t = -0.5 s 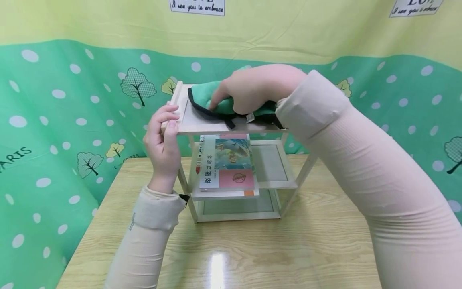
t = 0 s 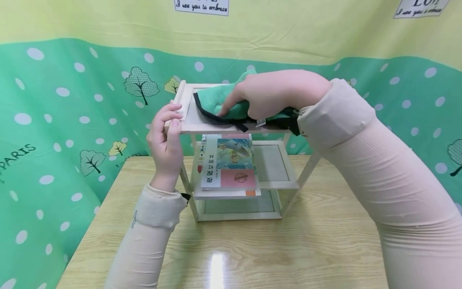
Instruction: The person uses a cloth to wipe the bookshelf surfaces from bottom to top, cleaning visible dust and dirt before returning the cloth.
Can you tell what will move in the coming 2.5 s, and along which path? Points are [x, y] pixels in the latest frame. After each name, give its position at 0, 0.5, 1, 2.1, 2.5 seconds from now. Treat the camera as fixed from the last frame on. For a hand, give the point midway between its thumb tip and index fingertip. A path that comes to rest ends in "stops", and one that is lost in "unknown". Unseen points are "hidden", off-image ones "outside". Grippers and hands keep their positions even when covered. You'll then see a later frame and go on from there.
green cloth with black trim: [230, 103] [231, 106] [231, 97] [232, 92] [236, 93]
right hand: [235, 112] [233, 108] [229, 99] [229, 91] [230, 92]

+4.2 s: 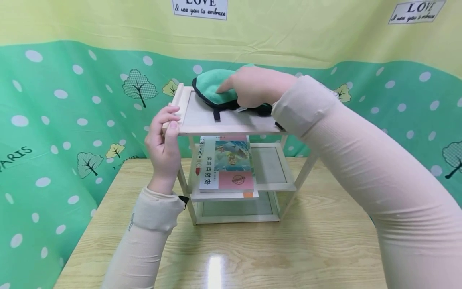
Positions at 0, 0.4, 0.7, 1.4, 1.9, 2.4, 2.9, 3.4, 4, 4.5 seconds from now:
green cloth with black trim: [220, 90] [207, 87] [206, 88] [206, 101] [207, 110] [202, 111] [202, 110] [213, 114] [236, 114] [257, 113]
right hand: [226, 94] [209, 95] [209, 97] [214, 102] [211, 108] [208, 119] [211, 121] [230, 119] [256, 118] [278, 118]

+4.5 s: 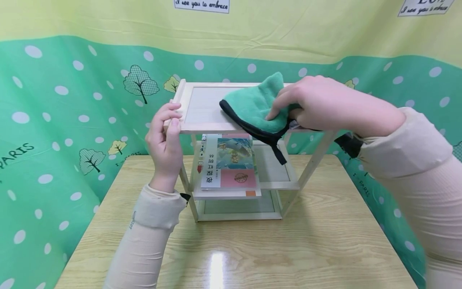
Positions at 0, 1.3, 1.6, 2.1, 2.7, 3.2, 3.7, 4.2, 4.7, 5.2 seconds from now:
green cloth with black trim: [260, 108] [259, 108] [249, 107] [239, 107] [227, 109] [217, 110] [208, 110] [205, 109] [202, 110] [195, 111]
right hand: [282, 114] [280, 115] [272, 114] [261, 113] [251, 115] [239, 115] [227, 116] [222, 116] [213, 124] [205, 127]

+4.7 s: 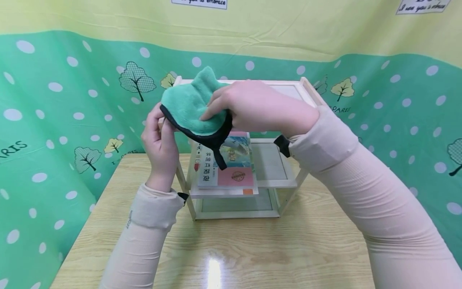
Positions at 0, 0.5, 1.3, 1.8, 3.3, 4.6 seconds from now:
green cloth with black trim: [199, 108] [193, 108] [199, 107] [212, 110] [258, 110] [263, 111]
right hand: [210, 121] [203, 124] [215, 118] [236, 116] [282, 116] [264, 121]

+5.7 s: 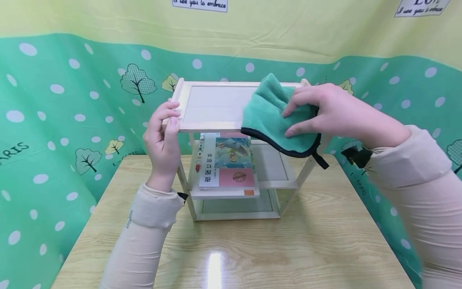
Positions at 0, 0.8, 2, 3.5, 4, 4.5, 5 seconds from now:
green cloth with black trim: [282, 116] [294, 117] [295, 117] [264, 118] [249, 118] [235, 118] [222, 116]
right hand: [283, 128] [303, 129] [302, 127] [271, 127] [248, 126] [230, 125] [215, 123]

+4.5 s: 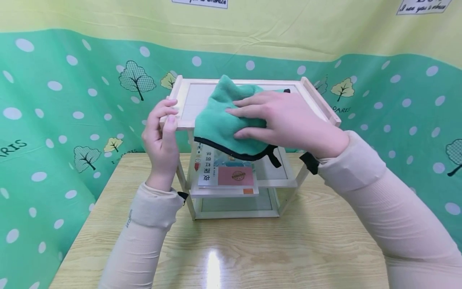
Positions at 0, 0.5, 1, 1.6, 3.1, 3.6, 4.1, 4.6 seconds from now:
green cloth with black trim: [235, 117] [222, 115] [210, 116] [206, 115] [213, 115] [230, 117] [250, 116] [262, 116]
right hand: [230, 125] [215, 123] [201, 123] [193, 123] [202, 124] [223, 125] [243, 125] [256, 124]

